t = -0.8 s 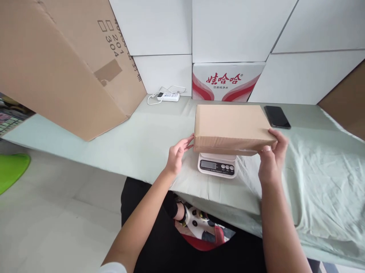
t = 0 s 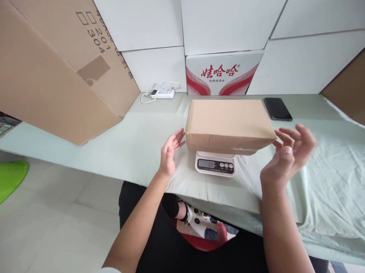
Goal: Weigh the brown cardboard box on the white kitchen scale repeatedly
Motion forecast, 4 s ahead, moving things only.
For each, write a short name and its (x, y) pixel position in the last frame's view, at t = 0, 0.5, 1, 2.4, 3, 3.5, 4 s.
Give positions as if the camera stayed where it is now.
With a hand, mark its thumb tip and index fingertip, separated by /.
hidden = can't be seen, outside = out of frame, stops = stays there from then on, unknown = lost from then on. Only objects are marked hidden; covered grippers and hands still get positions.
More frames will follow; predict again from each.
small plain brown cardboard box: (228, 126) (228, 126) (228, 126) (228, 126) (228, 126) (228, 126) (226, 92)
left hand: (168, 145)/(181, 131) (162, 143)/(178, 130) (162, 143)/(178, 130) (157, 136)/(152, 150) (151, 135)/(156, 145) (176, 139)/(181, 126) (187, 100)/(194, 95)
right hand: (280, 146)/(293, 126) (286, 146)/(285, 137) (283, 151)/(284, 164) (284, 152)/(298, 164) (301, 145)/(289, 148) (273, 139)/(260, 128) (248, 108)/(257, 90)

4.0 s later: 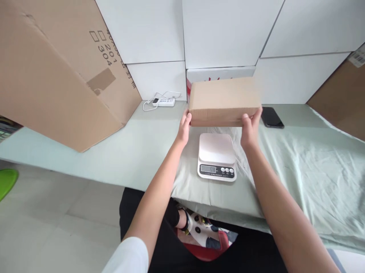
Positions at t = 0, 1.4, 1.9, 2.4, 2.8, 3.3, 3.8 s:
small plain brown cardboard box: (224, 102) (220, 114) (220, 114) (220, 114) (220, 114) (220, 114) (223, 113)
left hand: (189, 109)/(195, 104) (167, 114)/(172, 110) (166, 115)/(171, 111) (168, 116)/(174, 111) (169, 115)/(178, 110) (186, 114)/(195, 114) (181, 123)/(191, 115)

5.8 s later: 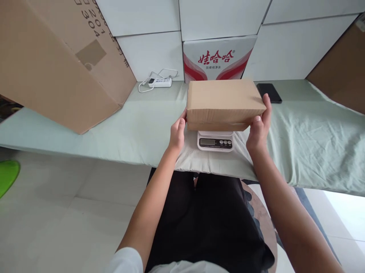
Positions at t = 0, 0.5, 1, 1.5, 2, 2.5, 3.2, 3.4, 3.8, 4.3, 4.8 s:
small plain brown cardboard box: (224, 105) (223, 85) (219, 90) (219, 90) (218, 85) (227, 101) (224, 106) stops
left hand: (182, 116)/(191, 108) (190, 88)/(195, 86) (170, 93)/(173, 91) (184, 93)/(194, 93) (190, 92)/(194, 90) (185, 121)/(191, 111) (184, 121)/(190, 113) (184, 121)/(190, 113) (169, 120)/(174, 108) (169, 120)/(177, 108) (169, 120)/(177, 110)
right hand: (259, 115)/(263, 94) (240, 90)/(247, 74) (249, 93)/(257, 78) (246, 91)/(245, 84) (234, 96)/(238, 81) (250, 128)/(269, 97) (251, 127)/(262, 103) (252, 126)/(263, 103) (259, 126)/(274, 100) (257, 125)/(268, 101) (258, 125)/(268, 102)

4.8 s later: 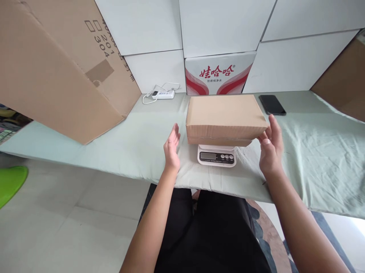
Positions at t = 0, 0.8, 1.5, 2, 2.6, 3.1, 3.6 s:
small plain brown cardboard box: (225, 120) (225, 120) (234, 82) (219, 102) stops
left hand: (168, 135)/(178, 123) (169, 136)/(179, 124) (182, 101)/(193, 99) (189, 105)/(197, 106) (165, 106)/(173, 102) (163, 109)/(174, 104) (164, 110)/(173, 105)
right hand: (260, 141)/(270, 117) (260, 139)/(269, 117) (263, 106)/(281, 76) (238, 110)/(243, 99) (261, 107)/(269, 100) (261, 106)/(259, 104) (274, 105)/(263, 110)

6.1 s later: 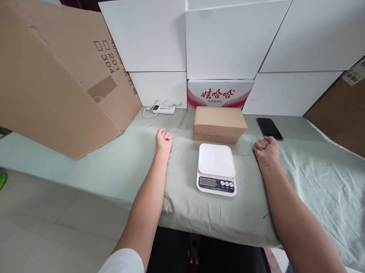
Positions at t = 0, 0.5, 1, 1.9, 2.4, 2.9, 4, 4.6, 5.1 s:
small plain brown cardboard box: (219, 124) (219, 124) (219, 124) (219, 124) (224, 120) (227, 146) stops
left hand: (167, 128)/(158, 136) (167, 128)/(159, 137) (169, 127)/(160, 136) (175, 125)/(176, 128) (184, 132)/(194, 121) (183, 165)/(194, 147) (155, 156)/(156, 140) (159, 155)/(161, 139) (161, 153)/(164, 139)
right hand: (262, 134)/(273, 146) (257, 133)/(269, 143) (255, 133)/(267, 143) (262, 128)/(258, 129) (240, 134)/(255, 113) (250, 170)/(265, 144) (289, 163)/(299, 149) (279, 157)/(283, 144) (276, 155)/(278, 143)

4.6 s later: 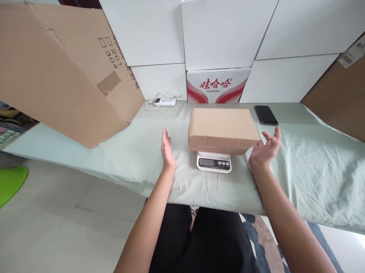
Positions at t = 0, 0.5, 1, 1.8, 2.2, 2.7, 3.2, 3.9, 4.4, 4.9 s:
small plain brown cardboard box: (222, 131) (222, 131) (222, 131) (229, 104) (219, 113) (217, 114) (216, 114) (219, 112) (224, 125) (220, 131)
left hand: (163, 139)/(164, 127) (165, 138)/(167, 127) (174, 140)/(180, 129) (187, 119)/(195, 115) (192, 116)/(197, 117) (192, 116)/(196, 116) (185, 114)/(190, 115) (192, 117)/(196, 116) (188, 141)/(192, 133) (185, 143)/(190, 137)
right hand: (270, 138)/(276, 127) (267, 136)/(271, 126) (258, 135)/(257, 126) unknown

